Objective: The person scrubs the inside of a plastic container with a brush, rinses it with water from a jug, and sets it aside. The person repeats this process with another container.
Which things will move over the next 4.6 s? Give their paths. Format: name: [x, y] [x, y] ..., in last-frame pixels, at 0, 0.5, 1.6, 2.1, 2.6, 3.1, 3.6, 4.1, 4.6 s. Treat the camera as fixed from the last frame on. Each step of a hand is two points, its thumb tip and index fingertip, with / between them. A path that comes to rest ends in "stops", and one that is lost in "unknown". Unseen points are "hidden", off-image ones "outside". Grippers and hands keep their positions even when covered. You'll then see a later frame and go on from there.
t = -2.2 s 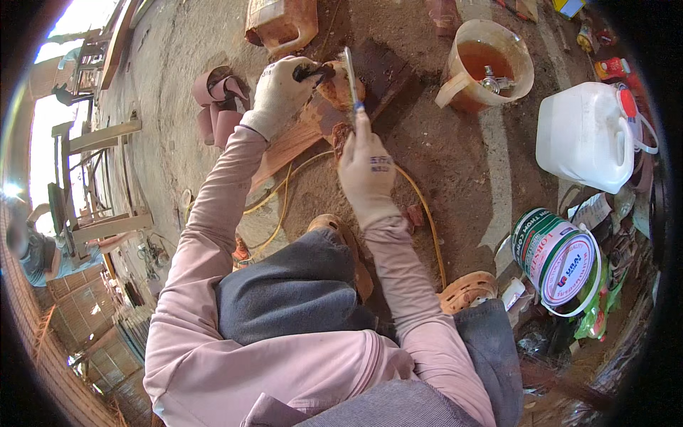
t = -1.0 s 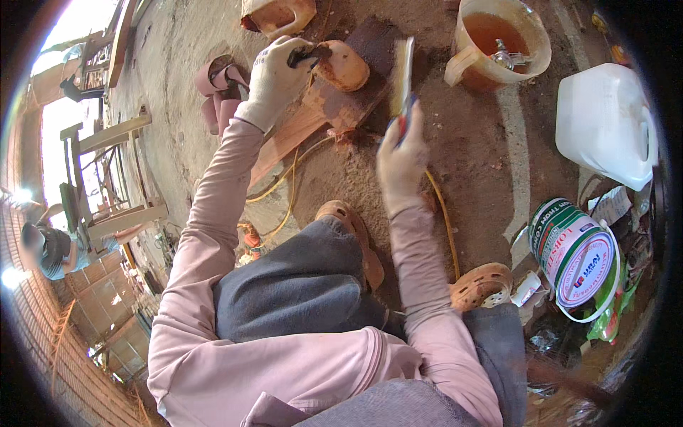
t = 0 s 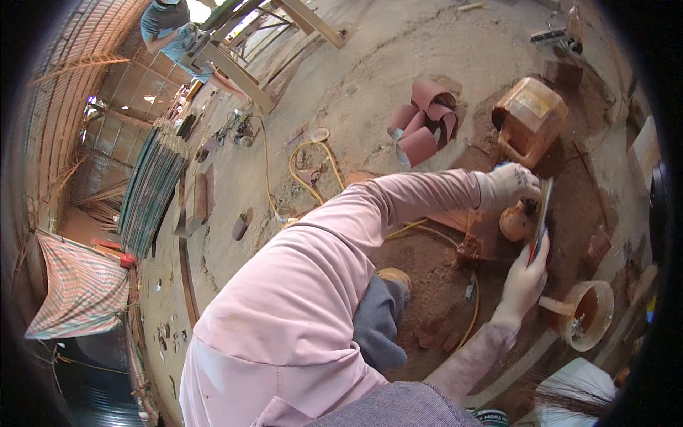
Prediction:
wire brush with red and blue handle: [542, 217] [538, 229] [528, 224] [534, 236] [538, 247] [551, 219] [550, 197] [551, 201] [516, 243]
left hand: [521, 199]/[534, 200] [515, 193]/[526, 190] [513, 184]/[522, 183] [515, 180]/[526, 184] [525, 203]/[529, 188] [531, 192]/[528, 175] [529, 191]/[534, 179] [526, 188]/[535, 178] [529, 179]/[535, 170]
right hand: [530, 245]/[545, 227] [518, 257]/[536, 246] [500, 248]/[523, 239] [510, 247]/[525, 246] [512, 270]/[534, 266] [536, 246]/[551, 236] [541, 222]/[549, 212] [538, 227]/[548, 219] [487, 262]/[507, 257]

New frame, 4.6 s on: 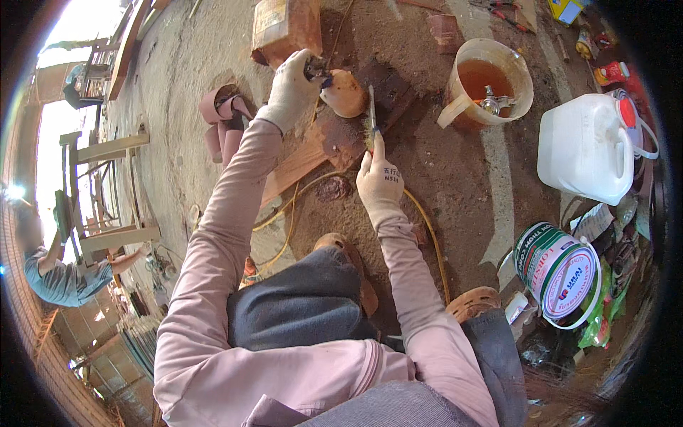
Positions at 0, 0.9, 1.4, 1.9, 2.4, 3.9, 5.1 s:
wire brush with red and blue handle: [371, 115] [382, 119] [372, 111] [378, 79] [340, 54] [344, 85] [353, 95]
rounded wooden piece with dark stem: [341, 92] [341, 91] [343, 88] [340, 92] [331, 92] [324, 94] [334, 92]
left hand: [318, 68]/[313, 57] [330, 73]/[319, 64] [332, 70]/[322, 60] [321, 76]/[318, 67] [318, 77]/[314, 69] [317, 76]/[311, 70] [325, 74]/[317, 70]
right hand: [367, 155]/[378, 132] [381, 156]/[394, 130] [363, 141]/[379, 125] [380, 116]/[391, 93] [352, 75]/[353, 62] [334, 115]/[350, 97] [345, 136]/[360, 113]

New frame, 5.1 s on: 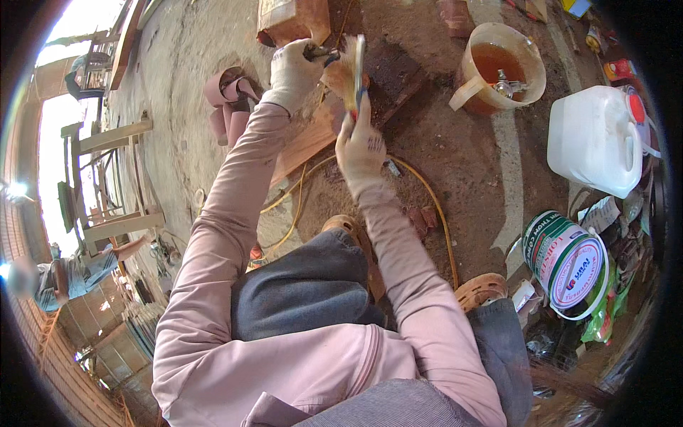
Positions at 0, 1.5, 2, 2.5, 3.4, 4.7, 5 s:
wire brush with red and blue handle: [356, 75] [355, 86] [404, 82] [377, 50] [371, 73] [361, 129] [402, 109]
rounded wooden piece with dark stem: [336, 73] [336, 74] [355, 74] [362, 66] [362, 67] [358, 67] [367, 66]
left hand: [327, 55]/[318, 51] [315, 60]/[310, 56] [329, 60]/[339, 55] [350, 60]/[346, 40] [347, 64]/[341, 46] [346, 58]/[338, 38] [362, 58]/[347, 38]
right hand: [349, 116]/[364, 94] [343, 128]/[361, 104] [403, 121]/[417, 96] [375, 104]/[388, 75] [346, 119]/[373, 100] [356, 164]/[372, 142] [395, 141]/[413, 126]

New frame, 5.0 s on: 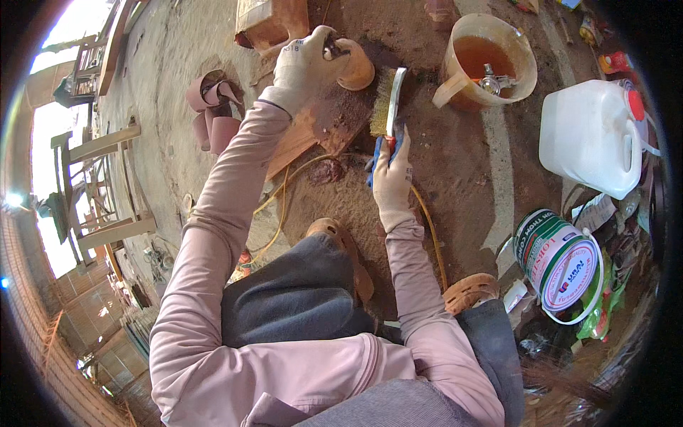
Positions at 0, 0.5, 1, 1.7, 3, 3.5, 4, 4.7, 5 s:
wire brush with red and blue handle: [390, 109] [385, 46] [389, 69] [380, 57] [380, 63] [381, 54] [383, 120] [359, 120] [382, 50]
rounded wooden piece with dark stem: [352, 64] [359, 70] [352, 65] [351, 73] [356, 82] [357, 77] [346, 71] [345, 72] [352, 65]
left hand: [346, 56]/[331, 36] [350, 67]/[344, 43] [339, 59]/[338, 38] [334, 59]/[337, 47] [347, 69]/[336, 52] [350, 64]/[338, 47] [341, 50]/[332, 34] [338, 53]/[323, 41] [345, 51]/[344, 36]
right hand: [382, 143]/[401, 127] [387, 77]/[397, 64] [380, 97]/[395, 83] [380, 83]/[391, 66] [381, 100]/[392, 83] [383, 90]/[393, 73] [371, 155]/[392, 139] [337, 140]/[363, 130] [382, 83]/[393, 65]

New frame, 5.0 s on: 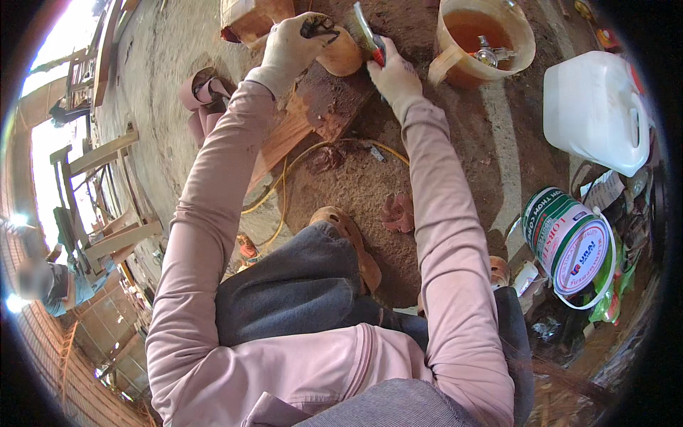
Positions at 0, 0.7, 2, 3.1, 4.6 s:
wire brush with red and blue handle: [366, 32] [351, 85] [339, 43] [362, 50] [369, 69]
left hand: [327, 37]/[325, 22] [319, 40]/[316, 25] [318, 32]/[308, 38] [321, 35]/[300, 46] [318, 40]/[306, 37]
right hand: [370, 65]/[380, 46] [331, 114]/[357, 92] [324, 91]/[349, 65] [340, 97]/[359, 73] [363, 100]/[374, 75]

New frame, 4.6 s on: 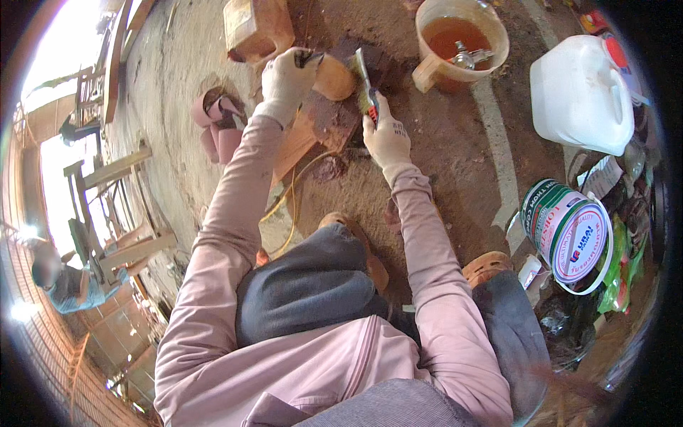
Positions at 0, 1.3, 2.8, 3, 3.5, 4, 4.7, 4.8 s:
wire brush with red and blue handle: [366, 81] [375, 91] [309, 59] [362, 110] [370, 98] [336, 97] [346, 104] [340, 97]
rounded wooden piece with dark stem: [332, 77] [319, 75] [333, 92] [333, 87] [336, 93] [338, 98] stops
left hand: [317, 57]/[307, 54] [337, 88]/[296, 59] [338, 110]/[323, 82] [332, 104]/[322, 87] stops
right hand: [363, 110]/[371, 86] [378, 124]/[390, 99] [344, 101]/[340, 75] [378, 147]/[374, 119] [380, 135]/[380, 107] [354, 132]/[351, 105] [354, 142]/[359, 113] [355, 140]/[360, 111]

